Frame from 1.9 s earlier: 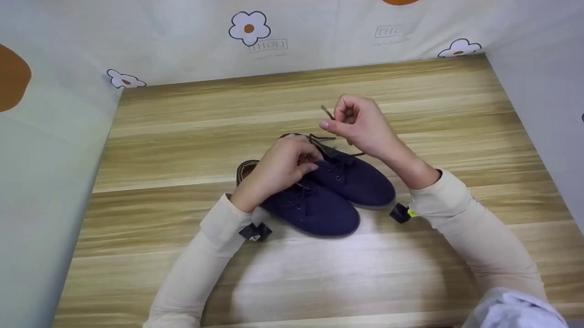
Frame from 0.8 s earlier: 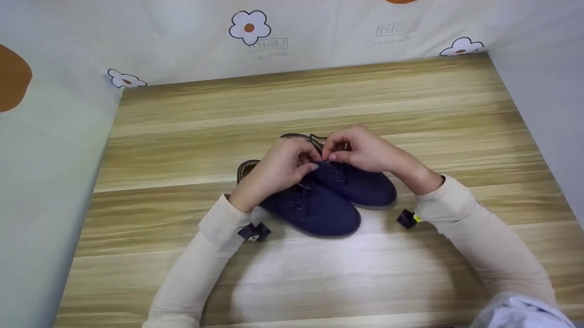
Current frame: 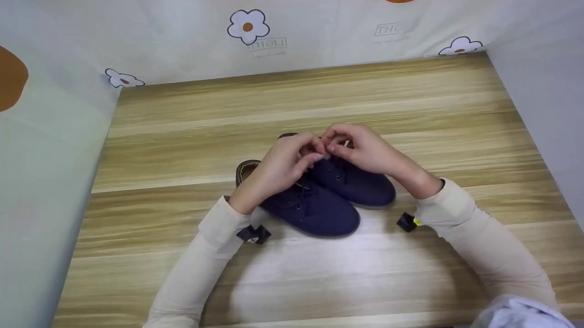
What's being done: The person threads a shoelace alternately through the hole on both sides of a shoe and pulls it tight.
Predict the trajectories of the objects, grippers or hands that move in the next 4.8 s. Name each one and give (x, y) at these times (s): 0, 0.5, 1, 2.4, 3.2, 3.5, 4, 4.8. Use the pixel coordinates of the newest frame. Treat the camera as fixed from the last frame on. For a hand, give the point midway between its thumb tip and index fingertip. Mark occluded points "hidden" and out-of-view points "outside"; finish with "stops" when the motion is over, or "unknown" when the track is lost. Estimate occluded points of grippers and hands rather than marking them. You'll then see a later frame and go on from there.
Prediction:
dark navy shoelace: (328, 155) (295, 153) (332, 162) (322, 157) (325, 153) (303, 136) (303, 135) (318, 150)
left hand: (319, 157) (280, 125) (323, 168) (307, 149) (313, 147) (302, 111) (310, 122) (308, 139)
right hand: (322, 150) (327, 148) (330, 158) stops

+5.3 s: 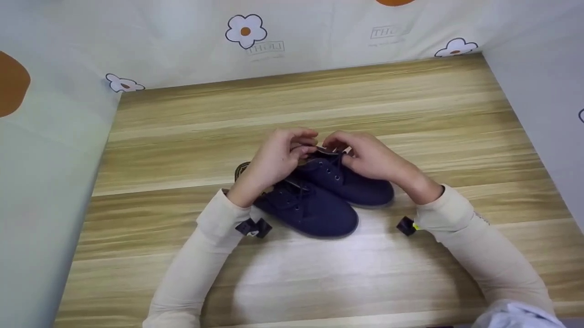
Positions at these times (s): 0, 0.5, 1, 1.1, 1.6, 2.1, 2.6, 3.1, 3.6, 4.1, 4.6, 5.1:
dark navy shoelace: (322, 154) (332, 158) (334, 158) (334, 158) (335, 158) (334, 155) (335, 154) (329, 139) (329, 149) (336, 135) (332, 156) (328, 144)
left hand: (311, 145) (317, 149) (319, 152) (319, 152) (322, 154) (325, 148) (324, 152) (314, 148) (309, 151) stops
right hand: (330, 153) (331, 150) (330, 152) (330, 152) (331, 152) (330, 150) (324, 141) (331, 124) (328, 144) (356, 96) (327, 148) (330, 134)

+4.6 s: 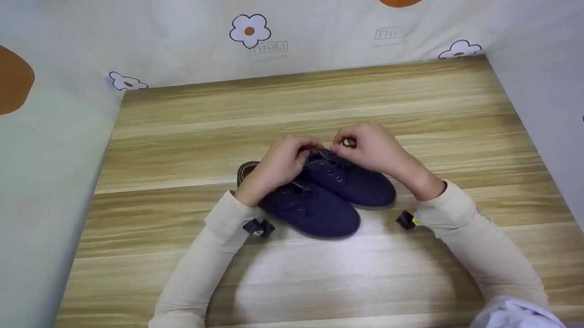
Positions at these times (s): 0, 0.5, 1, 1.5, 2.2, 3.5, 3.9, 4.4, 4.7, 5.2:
dark navy shoelace: (335, 157) (331, 144) (330, 139) (322, 156) (322, 149) (320, 152) (328, 148) (328, 145) (326, 152) (307, 148)
left hand: (312, 152) (312, 152) (313, 159) (315, 149) (312, 142) (309, 142) (310, 156) (299, 137) (290, 110) (299, 137)
right hand: (330, 149) (333, 134) (338, 120) (323, 156) (325, 155) (322, 149) (328, 131) (330, 117) (321, 109) (298, 124)

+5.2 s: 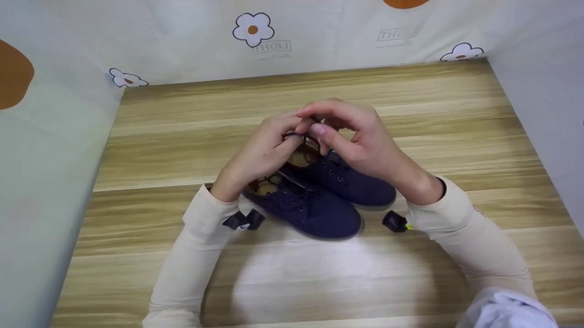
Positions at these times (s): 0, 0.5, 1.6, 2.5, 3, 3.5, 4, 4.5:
dark navy shoelace: (311, 149) (302, 149) (297, 166) (300, 167) (308, 154) (308, 153) (312, 153) hidden
left hand: (302, 137) (294, 146) (279, 189) (289, 180) (298, 155) (290, 154) (303, 175) unknown
right hand: (303, 125) (298, 146) (299, 156) (305, 156) (311, 153) (306, 144) (311, 143) unknown

